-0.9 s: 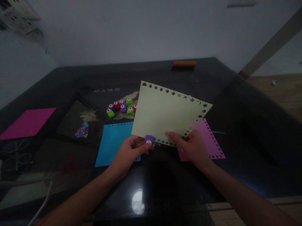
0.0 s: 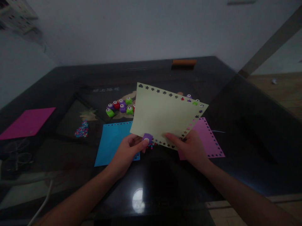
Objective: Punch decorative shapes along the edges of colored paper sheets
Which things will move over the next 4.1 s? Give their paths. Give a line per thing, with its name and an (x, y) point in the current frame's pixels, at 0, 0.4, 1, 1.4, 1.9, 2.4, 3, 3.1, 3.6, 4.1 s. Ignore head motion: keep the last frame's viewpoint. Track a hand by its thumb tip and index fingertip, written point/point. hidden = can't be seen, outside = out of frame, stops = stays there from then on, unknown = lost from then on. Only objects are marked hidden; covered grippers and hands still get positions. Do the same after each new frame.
left hand: (149, 139)/(145, 144) (150, 139)/(145, 143) (150, 138)/(146, 142) (149, 139)/(147, 142) (149, 139)/(147, 141) (149, 139)/(146, 141) (149, 138)/(147, 140) (149, 138)/(148, 141) (149, 138)/(151, 139) (150, 137)/(151, 141)

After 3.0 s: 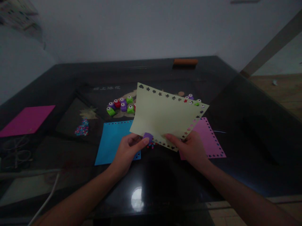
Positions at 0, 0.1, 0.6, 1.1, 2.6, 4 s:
pale yellow paper sheet: (165, 116) (166, 116) (166, 116) (166, 116) (171, 111) (175, 105)
left hand: (150, 138)/(148, 140) (150, 138)/(149, 141) (150, 137)/(152, 139) (151, 136)/(152, 140) (154, 147)/(155, 140) (147, 136)/(150, 135)
right hand: (165, 135)/(162, 129) (165, 135)/(162, 129) (165, 135)/(163, 130) (166, 134)/(163, 130) (169, 131)/(167, 127) (176, 124)/(171, 127)

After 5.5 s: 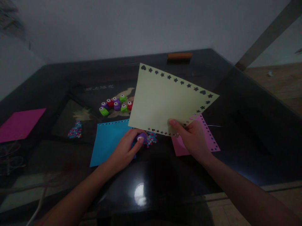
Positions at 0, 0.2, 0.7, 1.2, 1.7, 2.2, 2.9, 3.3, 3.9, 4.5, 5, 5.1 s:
pale yellow paper sheet: (168, 101) (168, 101) (168, 101) (167, 105) (213, 97) (229, 111) (227, 113) (227, 112) (227, 112) (225, 113) (216, 119) (211, 122)
purple craft punch: (142, 139) (142, 138) (142, 138) (141, 135) (135, 130) (160, 118) (169, 94) (172, 93) (173, 94) stops
left hand: (144, 137)/(146, 135) (144, 137)/(147, 136) (144, 136)/(147, 134) (143, 136)/(145, 131) (140, 132)/(141, 124) (164, 122)/(165, 115) (174, 95)/(172, 92) (175, 94)/(173, 90) (176, 96)/(174, 91) (175, 97)/(172, 94) (171, 106)/(174, 100) (170, 119)/(175, 113)
right hand: (169, 120)/(165, 123) (170, 120)/(165, 122) (170, 120)/(165, 122) (176, 114)/(170, 116) (228, 102)/(227, 96) (241, 116)/(239, 110) (247, 115)/(240, 113) (246, 114)/(241, 112) (247, 114)/(239, 112) (245, 114)/(238, 113) (234, 118)/(228, 115) (228, 120)/(222, 117)

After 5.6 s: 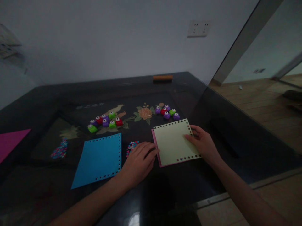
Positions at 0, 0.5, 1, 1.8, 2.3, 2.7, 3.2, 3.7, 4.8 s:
left hand: (152, 157)/(159, 151) (154, 158)/(159, 148) (154, 158)/(160, 148) (154, 158)/(160, 148) (154, 159)/(160, 149) (154, 158)/(160, 149) (154, 158)/(160, 149) (154, 159)/(160, 151) (90, 140)/(97, 133)
right hand: (184, 135)/(185, 128) (182, 135)/(185, 124) (181, 135)/(184, 124) (182, 135)/(183, 124) (182, 136)/(183, 125) (186, 133)/(186, 124) (184, 137)/(182, 132) (185, 137)/(183, 132) (181, 134)/(180, 131)

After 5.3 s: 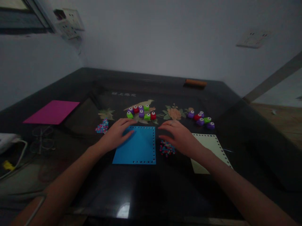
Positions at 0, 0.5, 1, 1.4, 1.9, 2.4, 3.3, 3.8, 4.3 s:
bright blue paper sheet: (137, 144) (137, 144) (137, 144) (137, 144) (137, 144) (144, 141) (150, 134) (150, 135) (138, 123)
left hand: (134, 131)/(137, 123) (134, 143)/(136, 124) (134, 142)/(135, 126) (135, 143)/(135, 125) (131, 133)/(131, 126) (134, 127)/(133, 124) (148, 153)/(145, 158) (150, 155)/(148, 157) (146, 140)/(143, 146)
right hand: (161, 136)/(158, 130) (149, 142)/(150, 125) (150, 142)/(149, 127) (150, 142)/(149, 124) (149, 141)/(148, 129) (152, 126)/(152, 125) (158, 115)/(158, 114) (160, 113)/(162, 115) (162, 115)/(162, 119)

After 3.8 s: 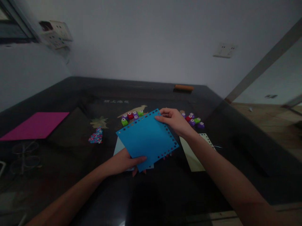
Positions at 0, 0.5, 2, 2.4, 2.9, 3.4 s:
bright blue paper sheet: (147, 139) (134, 128) (128, 121) (146, 128) (145, 132) (147, 132)
red craft punch: hidden hidden (160, 125) (175, 133) (177, 140) (178, 144)
left hand: (148, 159)/(146, 161) (143, 145)/(141, 151) (141, 136)/(138, 140) (158, 141)/(158, 141) (160, 148)/(159, 162) (162, 151)/(162, 162)
right hand: (155, 117)/(156, 118) (156, 119)/(156, 122) (158, 126)/(156, 122) (172, 136)/(171, 131) (175, 145)/(172, 139) (176, 147)/(174, 141)

